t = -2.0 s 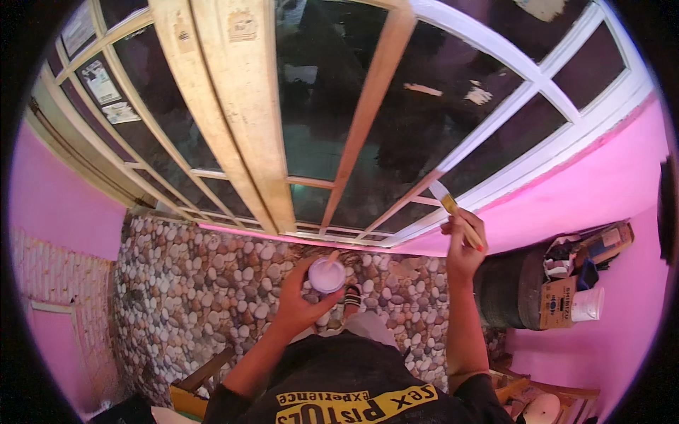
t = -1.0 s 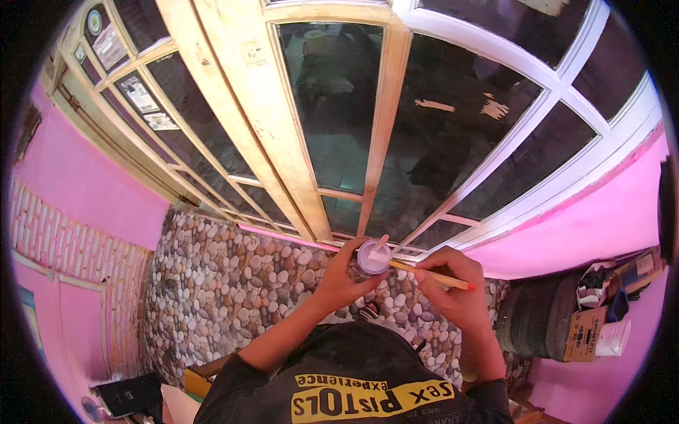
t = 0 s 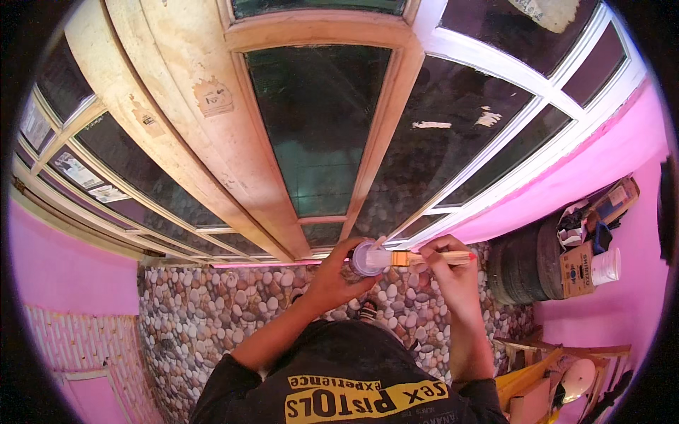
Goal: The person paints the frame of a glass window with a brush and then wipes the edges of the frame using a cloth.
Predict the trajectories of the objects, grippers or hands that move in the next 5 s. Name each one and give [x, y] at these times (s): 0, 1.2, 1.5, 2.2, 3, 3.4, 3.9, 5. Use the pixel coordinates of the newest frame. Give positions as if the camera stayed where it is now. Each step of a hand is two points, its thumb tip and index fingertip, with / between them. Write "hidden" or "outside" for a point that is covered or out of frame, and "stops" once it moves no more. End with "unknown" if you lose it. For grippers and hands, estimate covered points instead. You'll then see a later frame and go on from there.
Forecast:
wooden paintbrush with red tip: [420, 259] [445, 254] [461, 244] [455, 221] [455, 222] [455, 221] [443, 226] [436, 228]
small paint cup with stir stick: [368, 260] [402, 245] [392, 247] [366, 258] [364, 264] [363, 265] [363, 268] [354, 273]
left hand: [377, 279]/[367, 240] [409, 264]/[401, 228] [402, 266]/[392, 231] [381, 277]/[361, 240] [374, 281]/[361, 246] [374, 282]/[359, 247] [373, 287]/[359, 250] [365, 294]/[349, 257]
right hand: [424, 250]/[423, 251] [461, 249]/[452, 253] [478, 243]/[467, 244] [455, 224]/[456, 220] [452, 228]/[456, 222] [452, 223]/[457, 218] [440, 229]/[444, 224] [435, 227]/[438, 225]

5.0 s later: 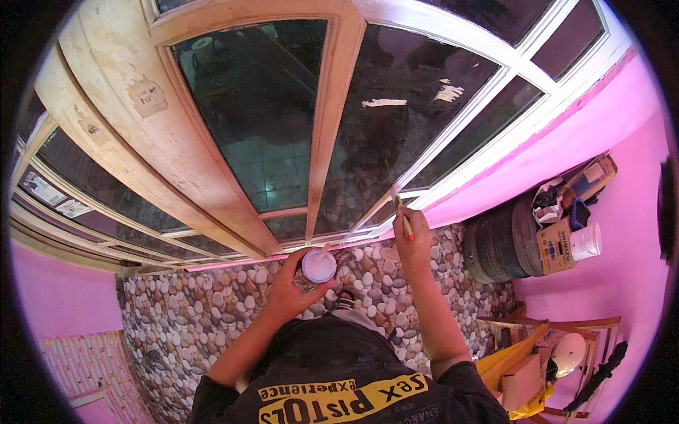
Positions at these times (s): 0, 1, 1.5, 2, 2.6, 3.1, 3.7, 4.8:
wooden paintbrush with red tip: [402, 213] [445, 194] [402, 211] [402, 207] [408, 211] [404, 232] [405, 232] [401, 218]
small paint cup with stir stick: [318, 267] [319, 268] [316, 269] [314, 271] [310, 290] [316, 287] [321, 266] [312, 272]
left hand: [332, 287]/[311, 250] [330, 285]/[313, 249] [329, 289]/[309, 251] [326, 290]/[307, 253] [318, 306]/[308, 270] [328, 299]/[316, 271] [328, 278]/[322, 256] [316, 280]/[309, 260]
right hand: [401, 212]/[404, 210] [443, 194]/[448, 192] [397, 209]/[401, 207] [399, 209]/[403, 208] [406, 214]/[410, 211] [403, 232]/[407, 229] [405, 232]/[408, 232] [398, 214]/[403, 214]

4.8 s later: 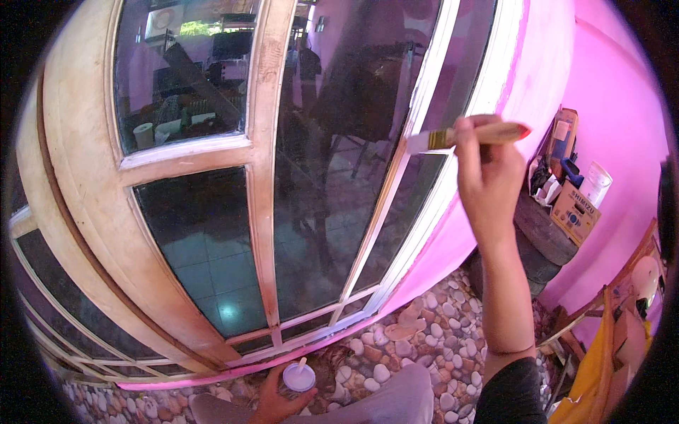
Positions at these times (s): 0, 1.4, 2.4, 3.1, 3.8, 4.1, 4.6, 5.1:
wooden paintbrush with red tip: [467, 136] [471, 125] [463, 146] [431, 198] [439, 185] [421, 214] [419, 214] [416, 220]
small paint cup with stir stick: [298, 379] [294, 386] [287, 388] stops
left hand: [310, 391]/[288, 361] [309, 397]/[287, 369] [303, 401]/[279, 372] [306, 406]/[280, 378] stops
right hand: [460, 121]/[463, 132] [465, 111]/[468, 122] [455, 135]/[459, 147] [424, 189]/[428, 200] [432, 177]/[435, 185] [414, 205]/[416, 215] [412, 206]/[416, 215] [409, 212]/[414, 221]

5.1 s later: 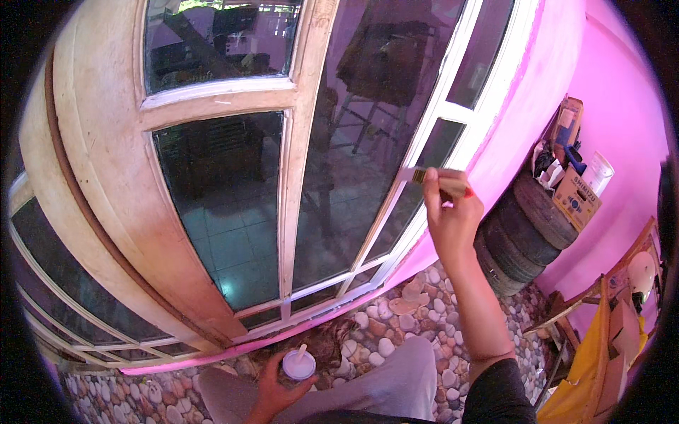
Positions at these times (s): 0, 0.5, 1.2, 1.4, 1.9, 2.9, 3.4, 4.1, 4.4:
wooden paintbrush with red tip: [436, 181] [434, 186] [457, 145] [461, 166] [412, 226] [399, 286] [344, 336] [351, 324] [363, 315]
small paint cup with stir stick: [298, 367] [297, 368] [294, 367] [296, 369] [294, 370] [306, 353] [313, 343] [315, 340] [317, 336]
left hand: [314, 381]/[288, 354] [314, 381]/[288, 355] [311, 382]/[286, 355] [313, 382]/[288, 355] [311, 384]/[284, 357] [321, 369]/[295, 337] [325, 356]/[305, 327] [327, 354]/[306, 322] [328, 351]/[307, 320]
right hand: [429, 173]/[434, 183] [431, 174]/[436, 188] [448, 136]/[453, 147] [452, 157]/[457, 168] [406, 220]/[412, 226] [404, 279]/[402, 279] [338, 343]/[337, 335] [345, 332]/[346, 326] [366, 306]/[367, 308]

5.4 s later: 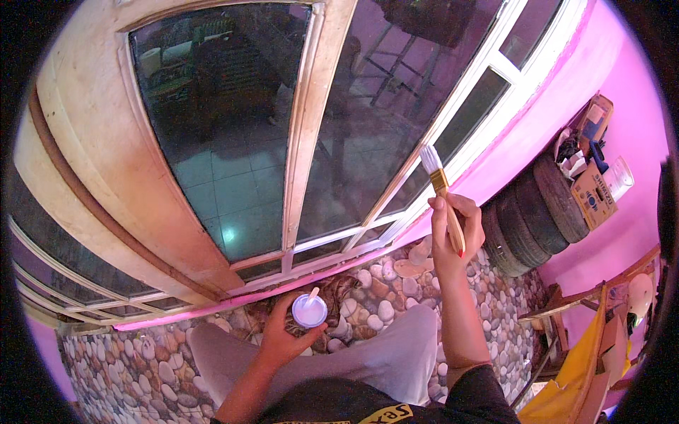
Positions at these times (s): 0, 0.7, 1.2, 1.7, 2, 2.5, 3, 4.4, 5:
wooden paintbrush with red tip: [443, 198] [452, 181] [456, 177] [469, 164] [445, 187] [474, 149] [448, 174] [433, 200] [380, 303]
right hand: [439, 200]/[449, 198] [445, 182]/[456, 183] [447, 180]/[459, 179] [457, 164]/[471, 165] [439, 184]/[452, 183] [466, 148]/[477, 149] [439, 176]/[450, 174] [430, 197]/[442, 197] [380, 305]/[381, 291]

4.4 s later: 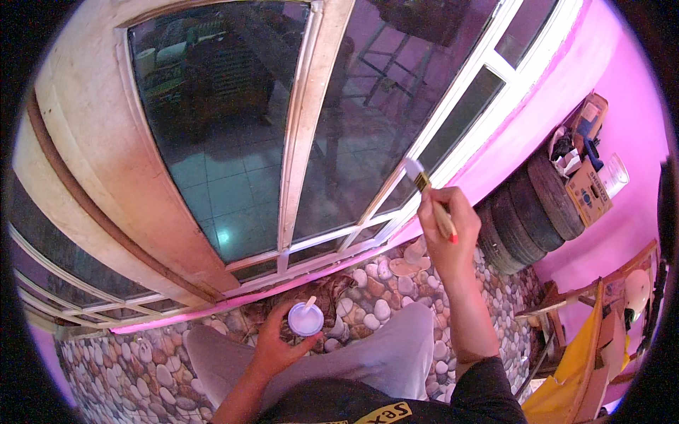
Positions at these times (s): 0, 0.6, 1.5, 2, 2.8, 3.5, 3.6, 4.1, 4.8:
wooden paintbrush with red tip: [430, 198] [378, 302] [369, 288] [372, 290] [409, 251] [424, 229] [427, 227] [427, 209] [427, 204]
small paint cup with stir stick: [306, 320] [310, 308] [316, 304] [319, 299] [322, 296] [310, 308] [310, 309] [309, 312] [308, 315]
left hand: [320, 337]/[297, 304] [323, 326]/[301, 290] [326, 321]/[308, 285] [331, 317]/[311, 281] [335, 313]/[313, 278] [325, 323]/[303, 291] [324, 325]/[301, 292] [323, 329]/[302, 297] [322, 331]/[299, 299]
right hand: [427, 196]/[439, 195] [379, 304]/[379, 290] [369, 287]/[372, 284] [386, 274]/[380, 284] [424, 248]/[414, 251] [425, 226]/[424, 226] [431, 220]/[428, 224] [433, 199]/[427, 205] [434, 193]/[427, 198]

